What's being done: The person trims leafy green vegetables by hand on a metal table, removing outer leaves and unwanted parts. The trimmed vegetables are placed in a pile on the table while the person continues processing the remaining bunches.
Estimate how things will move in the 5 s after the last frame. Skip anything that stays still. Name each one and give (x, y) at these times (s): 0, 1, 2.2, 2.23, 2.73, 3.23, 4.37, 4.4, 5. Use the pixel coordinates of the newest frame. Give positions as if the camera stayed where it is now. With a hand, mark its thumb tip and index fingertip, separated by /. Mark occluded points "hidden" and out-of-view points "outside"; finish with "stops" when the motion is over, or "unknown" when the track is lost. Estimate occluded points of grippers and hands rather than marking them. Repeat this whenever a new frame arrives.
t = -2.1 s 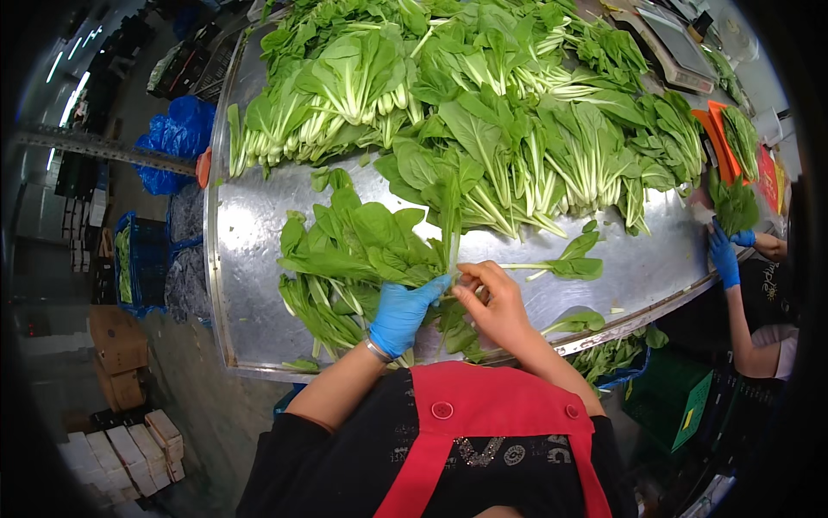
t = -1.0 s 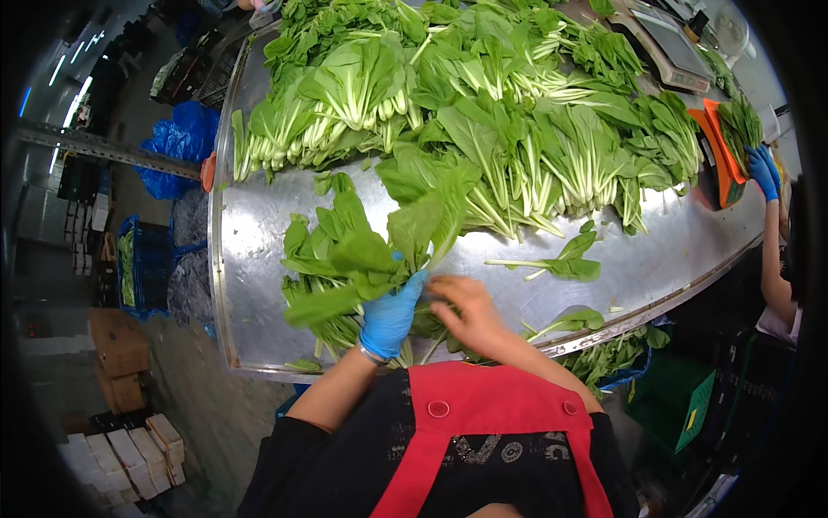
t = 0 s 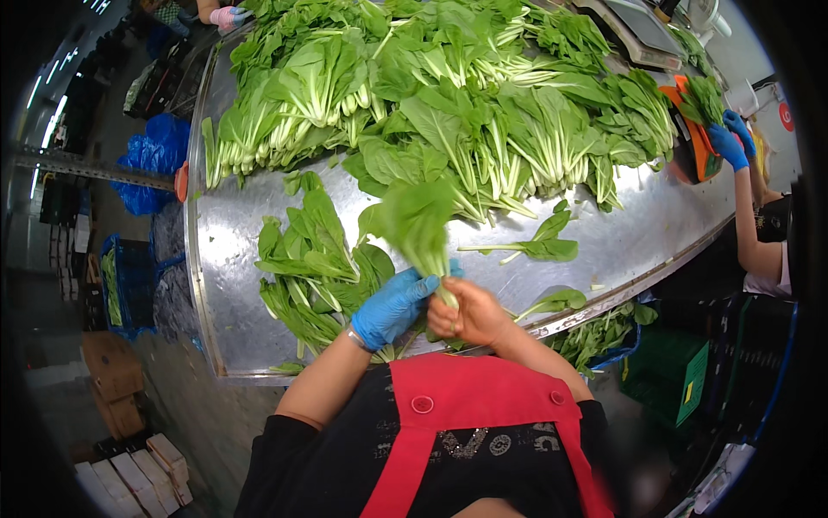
bunch of green bok choy leaves: (417, 231) (399, 235) (320, 227) (332, 223) (336, 241) (370, 243) (360, 249) (369, 246) (372, 252)
bok choy plant: (446, 129) (446, 129) (448, 138) (449, 136) (447, 168) (428, 200) (437, 193) (437, 193) (421, 217)
left hand: (434, 277)/(452, 274) (432, 276)/(438, 258) (361, 237)/(372, 227) (372, 240)/(382, 231) (399, 257)/(399, 248) (417, 268)/(415, 267) (411, 282)/(420, 270) (410, 277)/(420, 266) (416, 286)/(418, 276)
right hand: (449, 278)/(425, 289) (434, 290)/(439, 276) (474, 188)/(483, 183) (475, 187)/(482, 184) (471, 228)/(460, 239) (434, 273)/(432, 266) (435, 278)/(434, 268) (436, 278)/(434, 267) (436, 281)/(443, 274)

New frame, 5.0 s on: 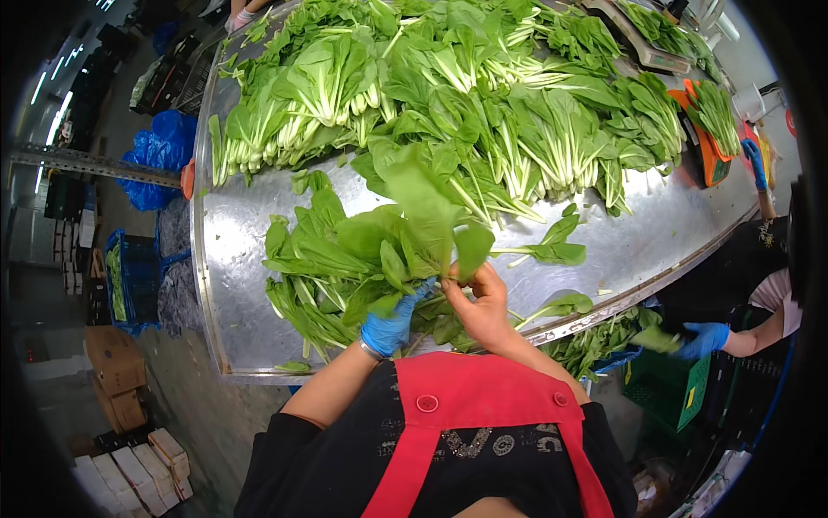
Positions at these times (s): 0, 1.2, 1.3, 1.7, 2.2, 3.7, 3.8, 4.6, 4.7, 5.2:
bunch of green bok choy leaves: (382, 253) (313, 230) (322, 236) (348, 242) (355, 240) (343, 238) (339, 237) (348, 235) (338, 238) (339, 240)
bok choy plant: (433, 220) (403, 273) (411, 285) (411, 285) hidden hidden hidden hidden hidden hidden
bok choy plant: hidden hidden hidden hidden hidden hidden hidden (450, 166) (452, 166) (497, 150)
left hand: (425, 288)/(427, 277) (362, 255)/(355, 238) (370, 268)/(360, 250) (394, 285)/(389, 268) (403, 270)/(412, 260) (389, 274)/(390, 249) (395, 274)/(398, 248) (398, 258)/(400, 264) (389, 256)/(392, 264) (382, 251)/(393, 254)
right hand: (445, 283)/(452, 276) (435, 329)/(441, 316) (432, 304)/(439, 291) (459, 225)/(454, 222) (318, 433)/(306, 413) (466, 201)/(449, 170) (469, 188)/(454, 158) (493, 208)/(500, 203) (496, 209)/(502, 206) (530, 197)/(526, 197)

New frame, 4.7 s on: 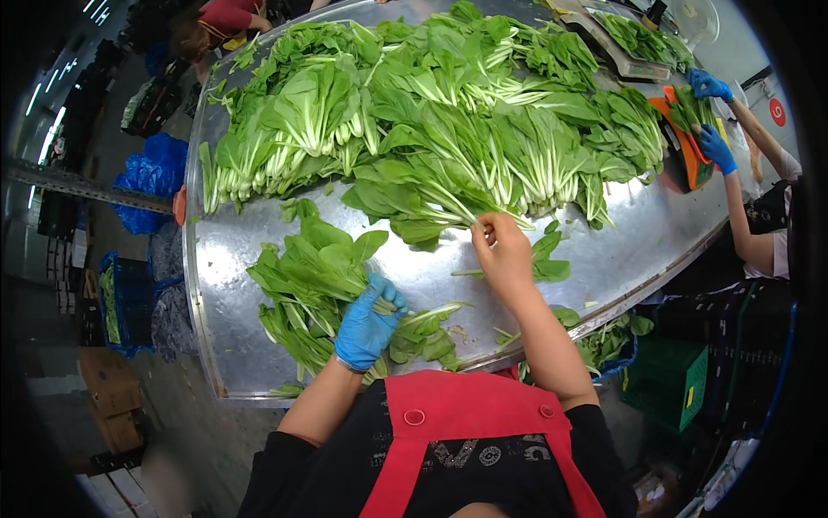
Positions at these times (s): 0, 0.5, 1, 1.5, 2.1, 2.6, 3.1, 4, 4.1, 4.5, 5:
bunch of green bok choy leaves: (326, 265) (327, 267) (333, 272) (349, 270) (298, 261) (368, 269) (369, 268) (341, 288) (340, 287) (346, 286) (353, 283)
bok choy plant: (433, 192) (476, 175) (443, 217) (410, 237) (355, 269) (415, 228) (424, 235) (410, 265) (410, 267) (398, 268) (429, 258)
left hand: (375, 282)/(379, 289) (369, 277)/(380, 279) (390, 289)/(397, 275) (417, 298)/(417, 282) (349, 266)/(343, 251) (410, 294)/(400, 277) (414, 294)/(408, 277) (394, 303)/(390, 288) (395, 305)/(389, 290) (398, 309)/(390, 289) (395, 314)/(390, 295)
right hand: (477, 231)/(484, 228) (510, 219)/(505, 218) (457, 270)/(458, 263) (431, 303)/(430, 295) (413, 327)/(416, 319) (422, 295)/(427, 297) (427, 293)/(428, 287) (420, 311)/(423, 306) (418, 315)/(420, 308) (416, 322)/(412, 316) (418, 301)/(411, 296)

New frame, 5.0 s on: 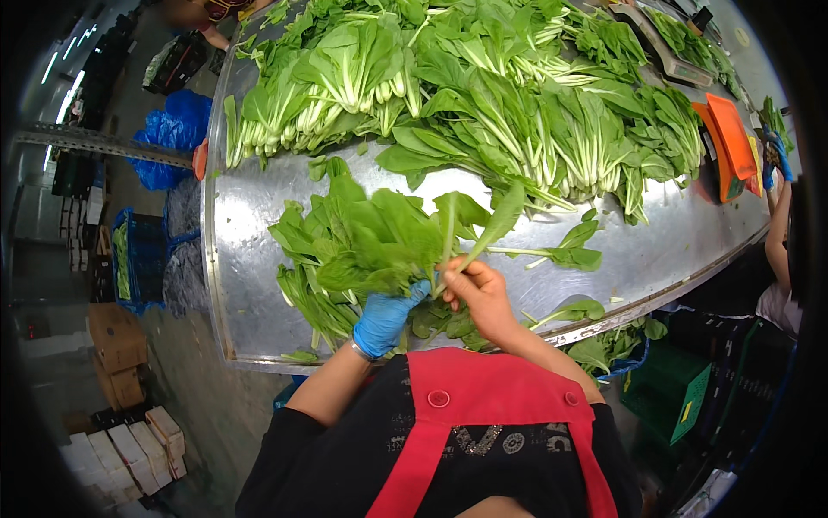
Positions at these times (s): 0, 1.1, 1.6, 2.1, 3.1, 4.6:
bunch of green bok choy leaves: (382, 249) (276, 260) (327, 236) (363, 243) (376, 239) (410, 236)
slender bok choy plant: hidden (424, 230) (467, 194) (465, 209) (465, 217) (456, 242)
left hand: (423, 285)/(419, 265) (324, 273)/(328, 248) (385, 266)/(388, 236) (436, 283)/(435, 264) (447, 266)/(444, 259) (451, 282)/(451, 270)
right hand: (450, 274)/(443, 268) (474, 267)/(477, 261) (485, 241)/(482, 237) (473, 263)/(474, 264) (472, 262)/(468, 264) (469, 271)/(463, 280)

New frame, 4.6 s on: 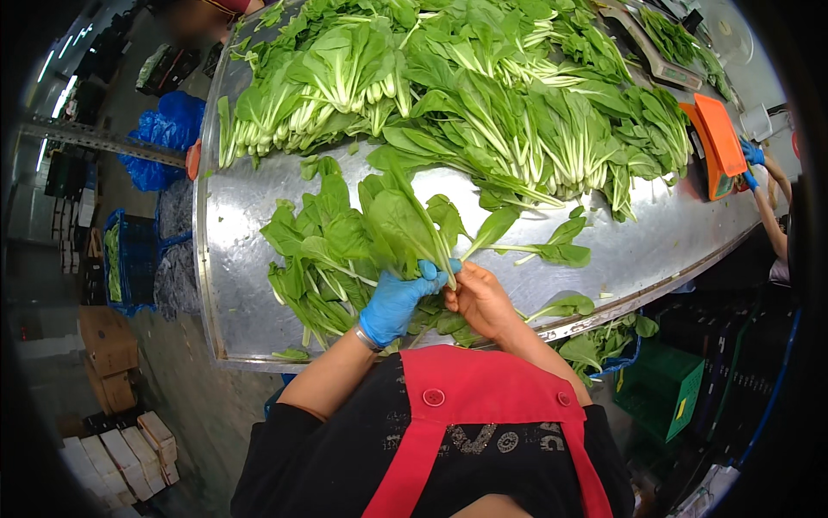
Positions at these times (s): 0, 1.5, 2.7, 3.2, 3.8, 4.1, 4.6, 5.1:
bunch of green bok choy leaves: (401, 233) (388, 222) (372, 192) (388, 205) (410, 217) (404, 211) (406, 205) (364, 190)
slender bok choy plant: (446, 240) (489, 214) stops
bok choy plant: hidden (582, 122) (569, 103) (557, 153) (528, 184) (465, 192) (461, 197) hidden
left hand: (441, 278)/(442, 266) (424, 270)/(420, 258) (414, 244)/(414, 231) (432, 251)/(435, 230) (464, 256)/(463, 238) (462, 249)/(463, 229) (462, 246)/(463, 233) (414, 226)/(430, 206)
right hand: (459, 268)/(453, 276) (589, 165)/(613, 135) (597, 143)/(586, 143) (546, 208)/(530, 204) (515, 238)/(503, 247) (484, 250)/(488, 229) (484, 249)/(483, 251) (552, 180)/(559, 171)

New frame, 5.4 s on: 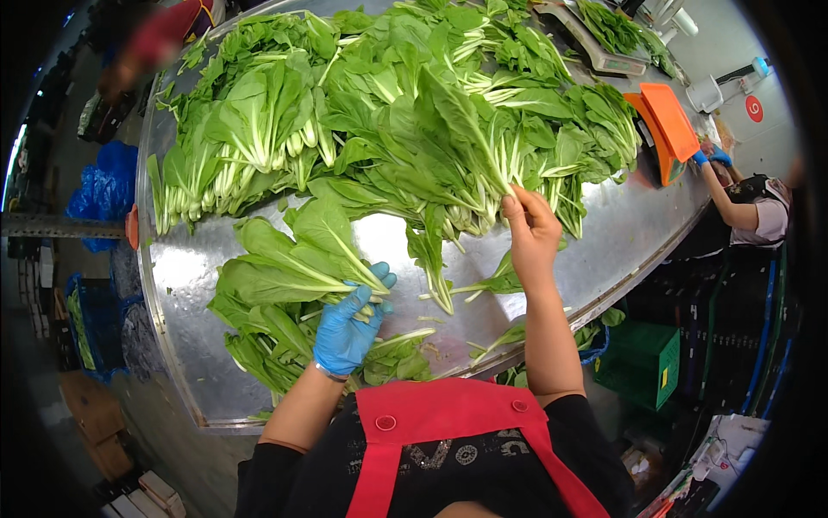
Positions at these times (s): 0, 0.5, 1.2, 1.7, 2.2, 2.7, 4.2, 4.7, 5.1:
bunch of green bok choy leaves: (304, 259) (324, 257) (338, 270) (349, 252) (361, 265) (210, 257) (331, 252) (341, 266) (334, 270)
bok choy plant: (466, 140) (461, 191) (415, 238) (409, 234) (436, 264) (383, 358) hidden hidden hidden
bok choy plant: hidden hidden (454, 149) (454, 149) (454, 149) (454, 149) (490, 166) (441, 227) (426, 226)
left hand: (364, 291)/(371, 265) (382, 293)/(386, 274) (403, 298)/(405, 281) (403, 294)/(404, 276) (411, 301)/(403, 276) (270, 270)/(268, 251) (394, 288)/(394, 262) (410, 297)/(414, 275) (403, 295)/(409, 276)
right hand: (497, 204)/(499, 195) (472, 246)/(462, 239) (426, 295)/(426, 288) (421, 295)/(422, 281) (424, 294)/(430, 290) (420, 350)/(418, 339) (480, 227)/(483, 223) (445, 286)/(445, 278) (435, 289)/(435, 281)

